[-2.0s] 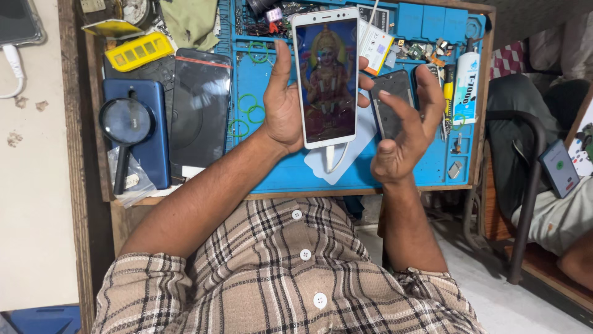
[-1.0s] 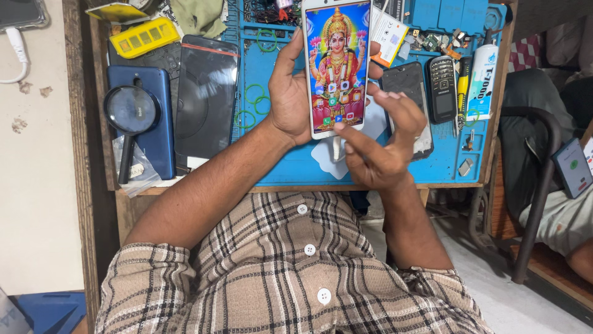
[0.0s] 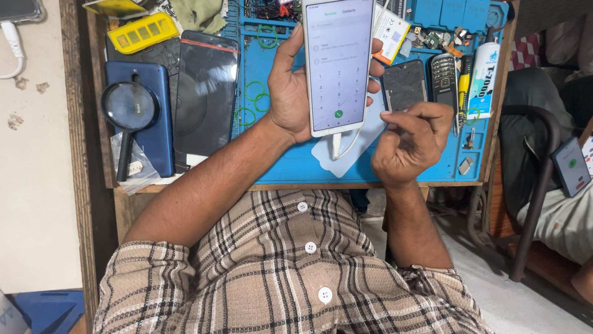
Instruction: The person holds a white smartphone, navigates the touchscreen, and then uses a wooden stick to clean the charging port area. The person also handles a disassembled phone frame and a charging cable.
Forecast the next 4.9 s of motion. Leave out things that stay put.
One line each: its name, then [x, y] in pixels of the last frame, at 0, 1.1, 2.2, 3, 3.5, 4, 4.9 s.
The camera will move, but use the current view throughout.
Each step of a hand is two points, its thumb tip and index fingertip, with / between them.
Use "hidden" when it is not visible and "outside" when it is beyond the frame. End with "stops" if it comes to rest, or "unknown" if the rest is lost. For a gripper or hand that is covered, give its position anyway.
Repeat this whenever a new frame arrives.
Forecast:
white smartphone: [338, 64] [341, 67] [340, 70] [349, 75] [343, 71] [342, 69] [344, 66]
left hand: [293, 28]/[374, 48] [292, 28]/[377, 52] [295, 20]/[384, 46] [309, 28]/[387, 42] [298, 25]/[380, 52] [295, 29]/[379, 49] [298, 28]/[370, 38]
right hand: [397, 130]/[386, 117] [349, 128]/[420, 73] [355, 134]/[406, 69] [345, 132]/[402, 25] [366, 157]/[383, 88] [347, 177]/[354, 117] [362, 150]/[392, 84]

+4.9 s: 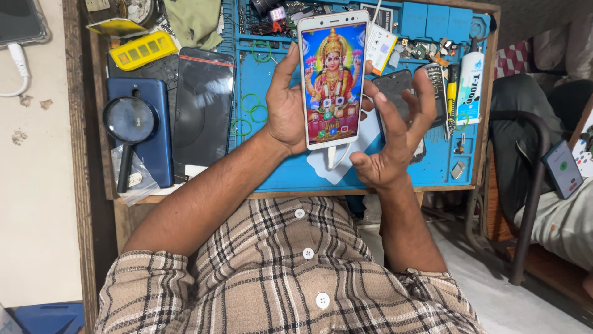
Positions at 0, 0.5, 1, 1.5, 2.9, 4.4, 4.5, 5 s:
white smartphone: [333, 80] [331, 78] [329, 78] [331, 78] [324, 74] [342, 66] stops
white charging cable: [331, 161] [330, 159] [328, 157] [326, 156] [331, 156] [455, 83] stops
left hand: [288, 45]/[356, 52] [286, 42]/[361, 63] [284, 43]/[362, 64] [285, 43]/[365, 63] [295, 40]/[340, 49] [357, 132]/[365, 113] [354, 134]/[367, 115] [351, 128]/[368, 91]
right hand: [353, 159]/[379, 95] [333, 143]/[323, 135] [369, 128]/[369, 121] [385, 116]/[389, 110] [497, 137]/[441, 90] [445, 214]/[366, 123] [435, 218]/[358, 125] [396, 176]/[353, 112]

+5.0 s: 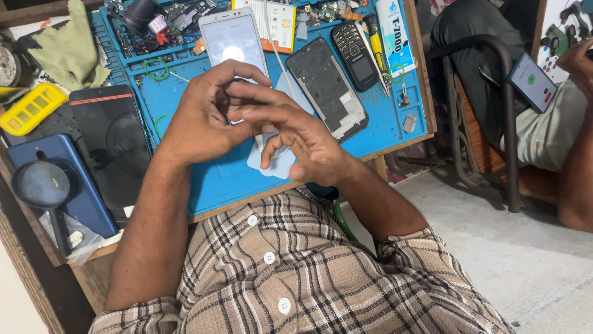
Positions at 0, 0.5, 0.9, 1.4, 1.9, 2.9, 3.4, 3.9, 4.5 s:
small orange flex cable: [351, 15] [351, 15] [351, 15] [351, 15] [351, 15] [341, 21] outside [293, 3] [293, 3]
left hand: [265, 125]/[265, 83] [273, 130]/[266, 55] [272, 123]/[264, 54] [266, 120]/[241, 33] [268, 133]/[273, 61] [272, 115]/[277, 70] [306, 171]/[319, 161] [304, 169]/[312, 159] [304, 166]/[312, 157]
right hand: [300, 170]/[247, 114] [351, 145]/[274, 70] [394, 114]/[310, 33] [293, 136]/[253, 102] [278, 155]/[247, 127] [343, 23]/[348, 11] [324, 1]/outside [335, 7]/outside [310, 49]/[300, 30]

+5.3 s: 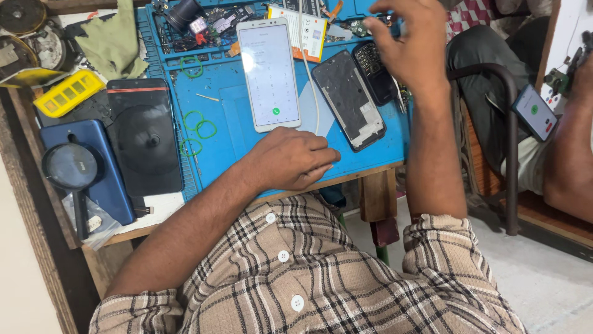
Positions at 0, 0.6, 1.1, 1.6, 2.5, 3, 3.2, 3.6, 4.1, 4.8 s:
black keypad phone: [374, 73] [378, 67] [374, 38] [370, 5] [370, 5] hidden hidden hidden hidden hidden
T-7000 glue tube: [438, 51] [438, 51] [438, 51] [438, 51] [426, 52] [423, 51] [418, 49] stops
right hand: [367, 21]/[373, 11] [369, 89]/[387, 48] unknown

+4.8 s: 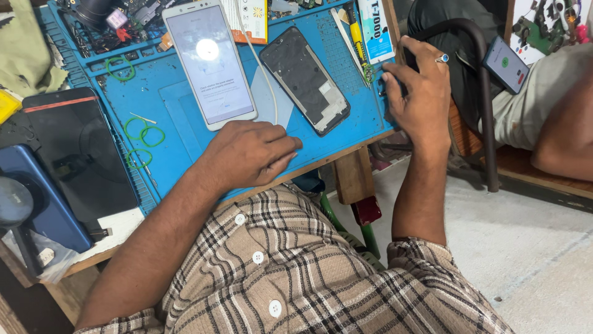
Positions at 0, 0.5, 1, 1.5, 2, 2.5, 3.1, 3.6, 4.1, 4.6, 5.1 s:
left hand: [290, 155]/[294, 149] [288, 156]/[292, 149] [289, 156]/[292, 148] [289, 159]/[292, 149] [289, 159]/[292, 150] [172, 115]/[166, 111] [223, 183]/[219, 183] [228, 181]/[222, 169] [228, 180]/[224, 169] stops
right hand: [385, 77]/[386, 66] [386, 76]/[384, 67] [356, 71]/[363, 59] [342, 58]/[351, 52] [344, 49]/[356, 56] [271, 86]/[272, 75] [257, 119]/[237, 112] [275, 103]/[258, 97] [271, 97]/[272, 92] [236, 136]/[237, 57] [237, 135]/[237, 55]

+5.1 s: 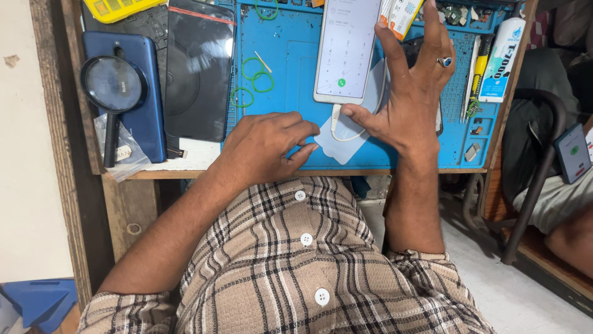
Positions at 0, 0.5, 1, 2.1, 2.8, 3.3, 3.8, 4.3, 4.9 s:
white charging cable: [347, 139] [347, 139] [347, 139] [378, 118] [344, 121] [343, 123] [342, 119] [344, 124] [343, 125]
left hand: [314, 150]/[316, 135] [314, 141]/[318, 110] [321, 117]/[316, 39] [339, 113]/[336, 54] [342, 108]/[335, 49] stops
right hand: [337, 109]/[375, 32] [345, 110]/[390, 40] [357, 109]/[376, 54] [343, 109]/[402, 40] [330, 134]/[372, 46] [314, 150]/[340, 60] [335, 137]/[367, 49] [320, 149]/[340, 64] [323, 151]/[344, 70]

